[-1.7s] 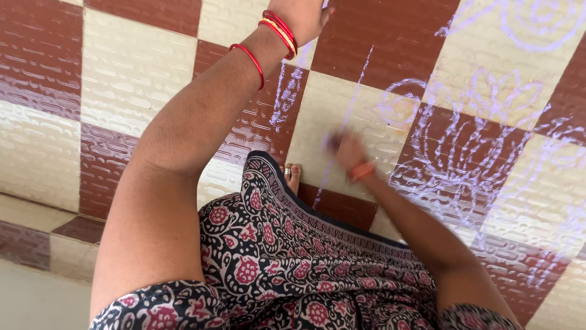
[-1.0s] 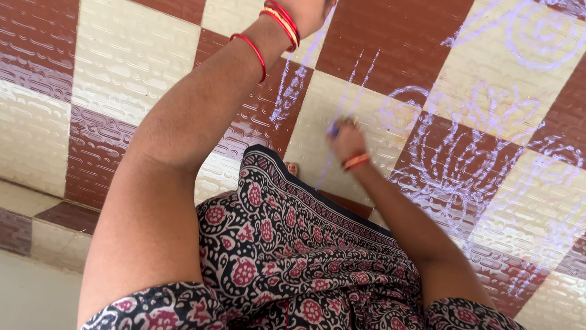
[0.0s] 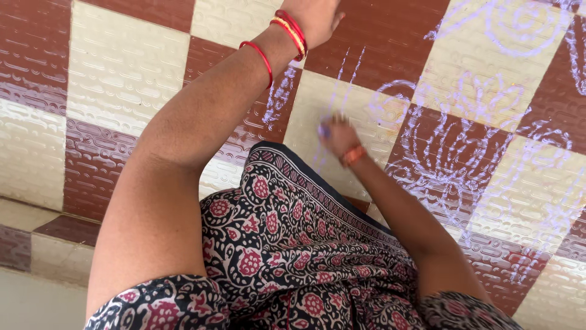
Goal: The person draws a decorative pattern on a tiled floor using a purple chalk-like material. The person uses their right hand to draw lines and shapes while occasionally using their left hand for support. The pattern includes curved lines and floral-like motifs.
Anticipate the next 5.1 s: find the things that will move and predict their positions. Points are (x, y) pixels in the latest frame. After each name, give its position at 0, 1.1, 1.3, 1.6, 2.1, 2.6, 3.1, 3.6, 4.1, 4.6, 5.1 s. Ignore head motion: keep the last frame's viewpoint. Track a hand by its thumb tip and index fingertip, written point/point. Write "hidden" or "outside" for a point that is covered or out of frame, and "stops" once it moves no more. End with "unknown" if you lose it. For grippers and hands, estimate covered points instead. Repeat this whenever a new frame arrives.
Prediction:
purple chalk piece: (323, 131) (342, 138) (299, 135) (372, 124) (525, 299) (456, 299) (492, 291) (408, 265) (339, 247) (445, 275) (491, 301)
left hand: (339, 17)/(327, 10) (342, 14)/(332, 7) (355, 23)/(357, 2) (374, 62)/(387, 40) (387, 61)/(380, 45) (364, 69)/(362, 38) (366, 62)/(361, 34) (412, 108)/(421, 81) (425, 211)/(434, 196) (394, 218)/(410, 217) (405, 217)/(420, 218)
right hand: (321, 133)/(323, 126) (336, 139)/(341, 132) (302, 141)/(306, 134) (369, 129)/(378, 123) (522, 290)/(526, 300) (458, 296)/(465, 303) (487, 289)/(498, 296) (407, 263)/(408, 268) (334, 248)/(341, 250) (444, 273)/(446, 279) (485, 294)/(494, 304)

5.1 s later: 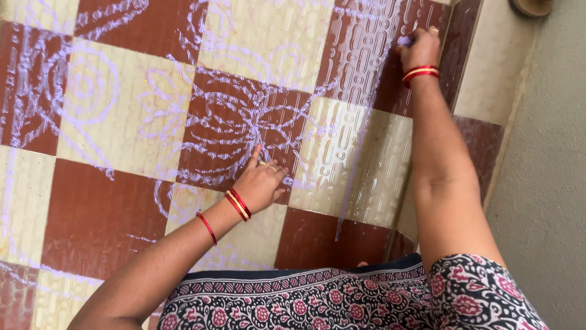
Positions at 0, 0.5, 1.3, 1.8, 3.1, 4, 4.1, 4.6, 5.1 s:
purple chalk piece: (405, 41) (392, 77) (349, 241) (366, 116) (365, 148) (336, 152) (336, 151) (378, 133) (339, 225)
left hand: (282, 192)/(284, 170) (279, 188)/(283, 165) (263, 213)/(267, 186) (258, 206)/(260, 183) (271, 204)/(278, 174) (260, 203)/(265, 175) (259, 204)/(263, 176) (242, 209)/(245, 181) (250, 198)/(252, 171)
right hand: (396, 49)/(408, 37) (386, 87)/(396, 76) (350, 249)/(352, 237) (364, 127)/(371, 116) (361, 156)/(366, 143) (337, 154)/(344, 150) (340, 150)/(346, 146) (371, 139)/(379, 133) (337, 228)/(344, 223)

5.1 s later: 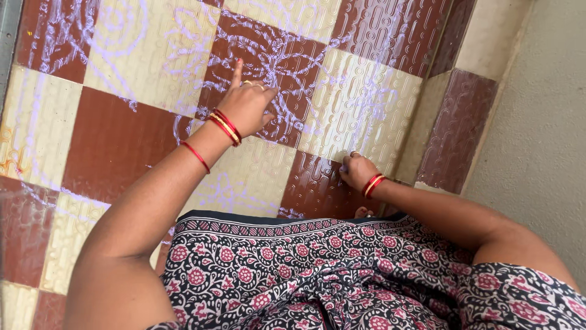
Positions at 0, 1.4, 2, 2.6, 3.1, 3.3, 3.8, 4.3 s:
left hand: (269, 119)/(273, 93) outside unknown

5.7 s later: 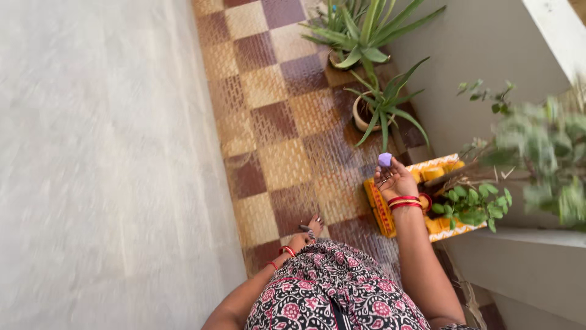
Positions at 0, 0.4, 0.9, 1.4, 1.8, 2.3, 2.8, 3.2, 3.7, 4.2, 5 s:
purple chalk piece: (385, 159) (400, 90) (405, 95) (368, 158) (374, 159) (380, 159) (401, 158) (377, 164) (347, 172) (373, 165) (351, 166)
left hand: (319, 229)/(314, 228) (330, 174)/(323, 176) (349, 97)/(351, 105) (391, 106)/(393, 111) (379, 145)/(380, 149) (342, 151)/(356, 147) (355, 149)/(361, 145) (354, 148)/(363, 146) (347, 146)/(361, 142) (346, 148)/(360, 144) (353, 150)/(361, 146)
right hand: (395, 155)/(386, 155) (409, 93)/(402, 93) (410, 98)/(406, 96) (372, 160)/(370, 159) (377, 163)/(377, 161) (379, 159)/(384, 159) (402, 158)/(404, 159) (391, 161)/(393, 163) (346, 171)/(348, 172) (373, 168)/(373, 168) (392, 157)/(393, 157)

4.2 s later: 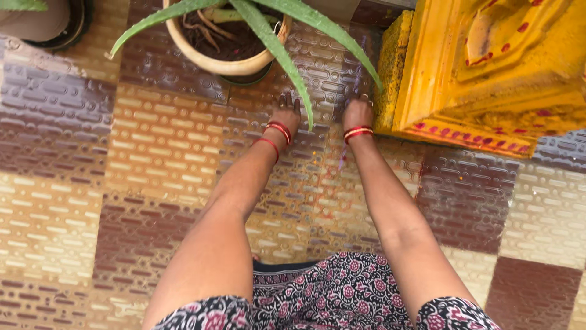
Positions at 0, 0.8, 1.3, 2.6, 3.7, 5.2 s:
purple chalk piece: (347, 102) (330, 147) (319, 177) (494, 181) (319, 175) (490, 183)
left hand: (287, 135)/(293, 101) (294, 120)/(295, 100) (288, 121)/(295, 97) (295, 145)/(306, 100) (319, 127)/(329, 108) (386, 219)/(405, 214)
right hand: (354, 105)/(354, 105) (353, 53)/(352, 53) (319, 177)/(322, 171) (491, 179)/(501, 178) (321, 179)/(324, 169) (487, 183)/(496, 178)

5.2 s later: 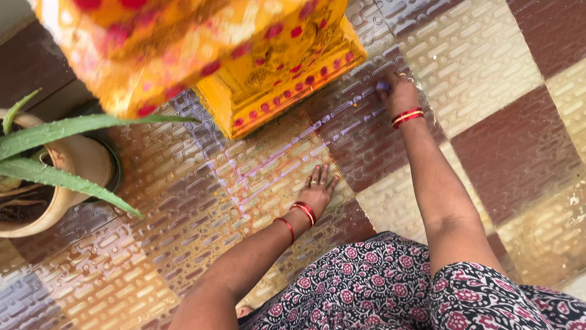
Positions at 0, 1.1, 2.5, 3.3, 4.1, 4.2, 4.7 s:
purple chalk piece: (382, 87) hidden (376, 83) (409, 114) (375, 83) (398, 94) (415, 86)
left hand: (321, 193)/(335, 175) (328, 214)/(334, 197) (318, 190)/(334, 173) (317, 192)/(333, 173) (312, 195)/(333, 174) stops
right hand: (379, 89)/(384, 79) (368, 18)/(371, 9) (372, 88)/(378, 78) (402, 115)/(409, 109) (379, 88)/(382, 77) (400, 97)/(403, 88) (418, 88)/(422, 81)

